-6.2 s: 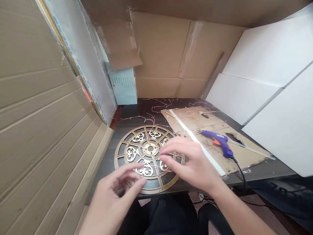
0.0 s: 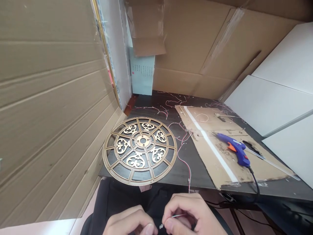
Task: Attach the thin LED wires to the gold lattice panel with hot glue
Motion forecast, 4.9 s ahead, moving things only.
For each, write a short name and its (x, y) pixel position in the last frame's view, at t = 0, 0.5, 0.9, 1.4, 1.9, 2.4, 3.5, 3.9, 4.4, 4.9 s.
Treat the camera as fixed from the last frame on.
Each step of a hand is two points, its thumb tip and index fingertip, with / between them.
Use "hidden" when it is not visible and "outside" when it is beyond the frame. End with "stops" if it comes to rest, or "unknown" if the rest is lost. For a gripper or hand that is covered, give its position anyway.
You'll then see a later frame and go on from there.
round gold lattice panel: (142, 144) (142, 144) (142, 144) (142, 144) (141, 144) (140, 150) (140, 150) (139, 150) (141, 150) (143, 148)
thin red and white LED wire: (181, 159) (180, 159) (177, 158) (177, 142) (176, 143) (171, 147) (172, 149) (170, 149) (170, 152) (173, 151)
right hand: (163, 223)/(164, 228) (191, 200)/(190, 208) (185, 181)/(186, 190) (157, 179)/(162, 186) (156, 184)/(159, 188) (138, 198)/(152, 197) (144, 192)/(154, 198) (143, 194)/(156, 197) (160, 195)/(166, 200) (182, 143)/(182, 146)

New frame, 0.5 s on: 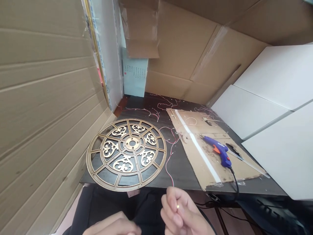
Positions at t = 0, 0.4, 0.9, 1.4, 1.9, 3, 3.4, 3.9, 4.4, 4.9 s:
round gold lattice panel: (131, 146) (131, 146) (131, 146) (130, 148) (128, 154) (127, 154) (127, 154) (129, 154) (131, 152) (131, 155)
thin red and white LED wire: (167, 163) (166, 162) (166, 146) (165, 147) (159, 151) (160, 153) (158, 153) (159, 155) (162, 155) (164, 163)
right hand: (177, 205)/(176, 213) (172, 185)/(172, 194) (144, 184)/(149, 192) (143, 190)/(146, 194) (122, 207)/(138, 205) (129, 199)/(140, 206) (128, 202)/(142, 204) (147, 202)/(152, 206) (171, 147)/(171, 150) (169, 154)/(156, 141)

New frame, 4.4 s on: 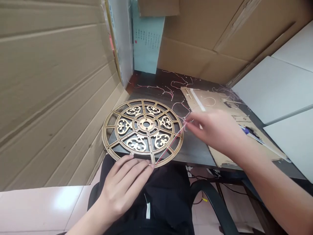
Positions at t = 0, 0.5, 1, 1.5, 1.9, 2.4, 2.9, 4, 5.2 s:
round gold lattice panel: (146, 127) (145, 130) (153, 128) (155, 129) (155, 129) hidden hidden (155, 128) hidden
thin red and white LED wire: (179, 131) (180, 138) (181, 133) (182, 135) (182, 135) (191, 129) hidden (190, 143) hidden
blue hot glue gun: (246, 131) (246, 131) (246, 131) (246, 131) (246, 131) (246, 131) (239, 126) (241, 129) (244, 124)
left hand: (142, 173)/(152, 168) (147, 173)/(153, 169) (152, 165)/(157, 165) (149, 170)/(155, 170) (152, 172)/(157, 171) unknown
right hand: (189, 123)/(187, 127) (186, 130)/(172, 118) (188, 127)/(175, 114) (177, 170)/(168, 164) (167, 165)/(166, 168) (178, 160)/(179, 163) (230, 126)/(243, 132) (224, 140)/(226, 144) (236, 128)/(244, 133)

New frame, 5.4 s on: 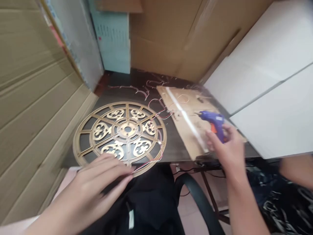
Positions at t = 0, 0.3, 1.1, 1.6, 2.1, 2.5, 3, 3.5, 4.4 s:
blue hot glue gun: (214, 122) (203, 164) (182, 173) (178, 173) (180, 175) (181, 175) (179, 176) (180, 176) (178, 174)
right hand: (206, 130)/(216, 127) (191, 172)/(206, 166) (172, 174)/(188, 187) (173, 173)/(184, 176) (174, 174)/(185, 173) (174, 176)/(184, 178) (172, 176)/(180, 168) (174, 177)/(180, 168) (176, 172)/(181, 168)

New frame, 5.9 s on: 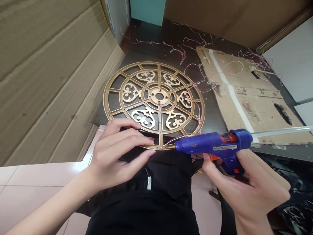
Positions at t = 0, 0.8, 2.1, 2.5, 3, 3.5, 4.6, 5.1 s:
blue hot glue gun: (219, 146) (216, 146) (217, 146) (214, 146) (216, 148) (215, 149) (248, 145) (265, 109)
left hand: (150, 148)/(151, 145) (150, 148)/(150, 146) (149, 147)/(150, 146) (149, 147)/(150, 146) (149, 148)/(149, 146) (150, 147)/(150, 146) (149, 145)/(152, 148) (148, 149)/(155, 151)
right hand: (212, 151)/(228, 171) (208, 150)/(226, 170) (209, 150)/(225, 166) (207, 150)/(225, 168) (208, 151)/(221, 165) (209, 151)/(222, 167) (222, 157)/(242, 163) (252, 113)/(275, 111)

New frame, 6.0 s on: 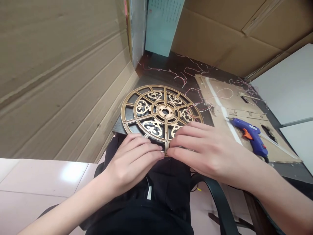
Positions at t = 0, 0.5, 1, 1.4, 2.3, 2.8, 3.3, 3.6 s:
thin red and white LED wire: (197, 112) (195, 114) (196, 116) (197, 123) (197, 128) (197, 129) (198, 125) (197, 121)
right hand: (175, 151)/(173, 155) (174, 152)/(172, 156) (180, 153)/(173, 153) (176, 160)/(171, 158) (173, 163)/(172, 159) (181, 161)/(175, 156) (185, 145)/(182, 147) (183, 148)/(175, 148)

